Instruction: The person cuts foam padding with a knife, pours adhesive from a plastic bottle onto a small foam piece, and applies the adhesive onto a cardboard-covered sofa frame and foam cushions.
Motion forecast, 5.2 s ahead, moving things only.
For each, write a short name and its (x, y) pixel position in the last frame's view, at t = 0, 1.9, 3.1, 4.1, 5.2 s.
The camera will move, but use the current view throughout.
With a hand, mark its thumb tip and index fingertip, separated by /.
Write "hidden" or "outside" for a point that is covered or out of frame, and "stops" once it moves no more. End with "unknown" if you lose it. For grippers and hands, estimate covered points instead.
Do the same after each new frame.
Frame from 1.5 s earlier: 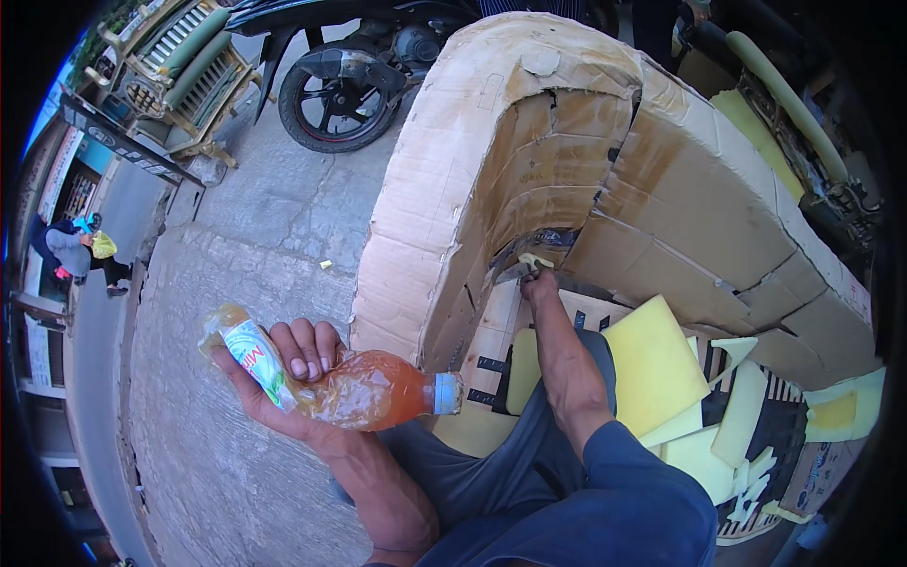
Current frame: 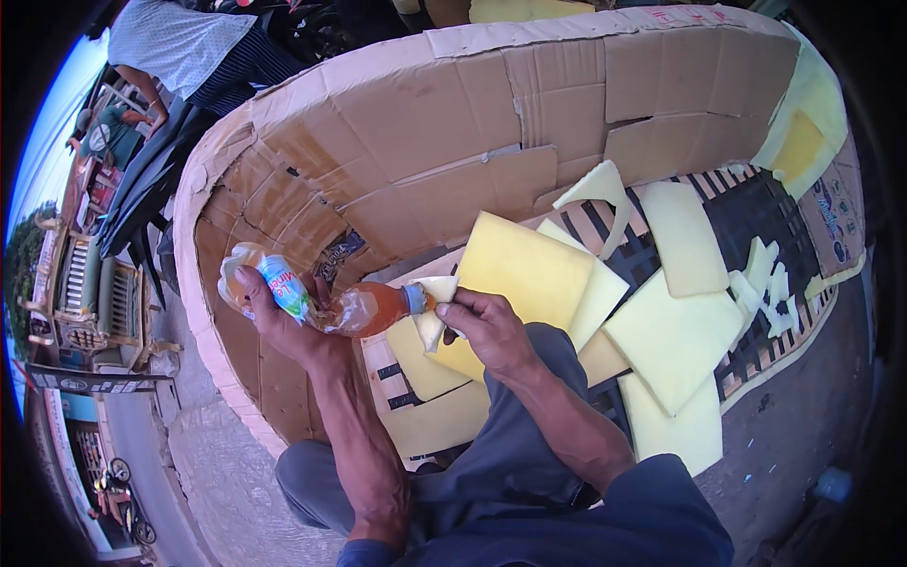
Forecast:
plastic bottle of amber adhesive: (323, 302) (545, 428) stops
small glue-stained foam piece: (432, 305) (596, 213) (619, 236) (511, 286) (490, 355)
thick square yellow foam pad: (513, 291) (322, 315) (432, 288) (420, 304) (397, 312)
left hand: (234, 270)/(273, 272) (313, 324)/(341, 284) (403, 296)/(443, 288) (366, 325)/(390, 278) (344, 330)/(380, 287)
right hand: (439, 306)/(424, 301) (652, 236)/(563, 143) (667, 248)/(586, 184) (545, 309)/(496, 232) (519, 389)/(471, 306)

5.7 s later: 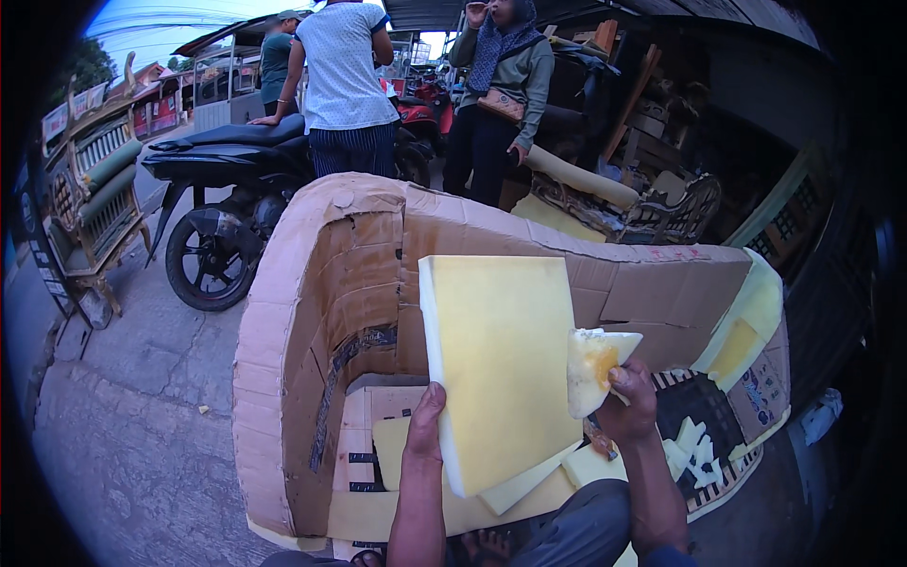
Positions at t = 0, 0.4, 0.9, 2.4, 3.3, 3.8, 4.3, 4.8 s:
plastic bottle of amber adhesive: (601, 442) (601, 442) (601, 442) (601, 442) (601, 442) (601, 442) (601, 442) (586, 426)
small glue-stained foam piece: (597, 367) (593, 364) (562, 321) (562, 273) (468, 413) (460, 337) (548, 265) (523, 410)
thick square yellow foam pad: (500, 369) (506, 368) (510, 368) (526, 386) (498, 371) (509, 379) (496, 387) (490, 418)
left hand: (437, 381)/(462, 364) (436, 381)/(461, 366) (442, 378)/(467, 363) (506, 392)/(502, 363) (444, 377)/(464, 362) (448, 376)/(470, 364) (431, 388)/(454, 376) (427, 409)/(446, 407)
right hand: (617, 372)/(590, 347) (610, 372)/(581, 348) (575, 332)/(562, 304) (568, 278)/(572, 265) (500, 394)/(476, 384) (489, 341)/(471, 327) (566, 281)/(561, 259) (544, 408)/(539, 392)

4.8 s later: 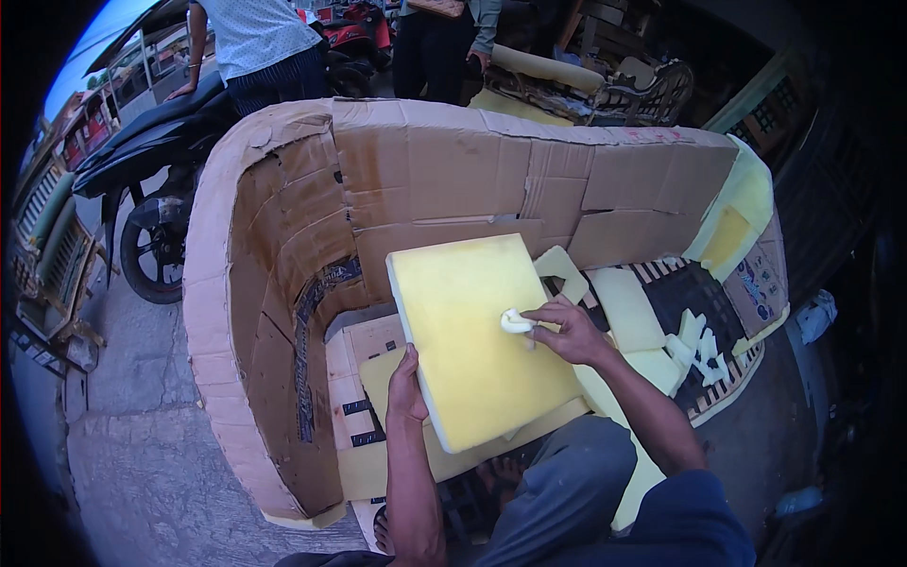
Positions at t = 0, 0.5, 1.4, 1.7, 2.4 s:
plastic bottle of amber adhesive: (588, 331) (579, 318) (384, 340) (377, 345) (415, 401)
small glue-stained foam piece: (516, 323) (579, 348) (453, 387) (438, 387) (403, 344)
thick square yellow foam pad: (482, 337) (482, 367) stops
left hand: (411, 341)/(432, 333) (393, 368)/(393, 364) (322, 325)/(343, 328) (339, 334)/(340, 335) (385, 383)/(407, 387)
right hand: (539, 318)/(531, 300) (585, 344)/(586, 336) (464, 381)/(451, 382) (448, 380)/(435, 379) (412, 345)/(413, 335)

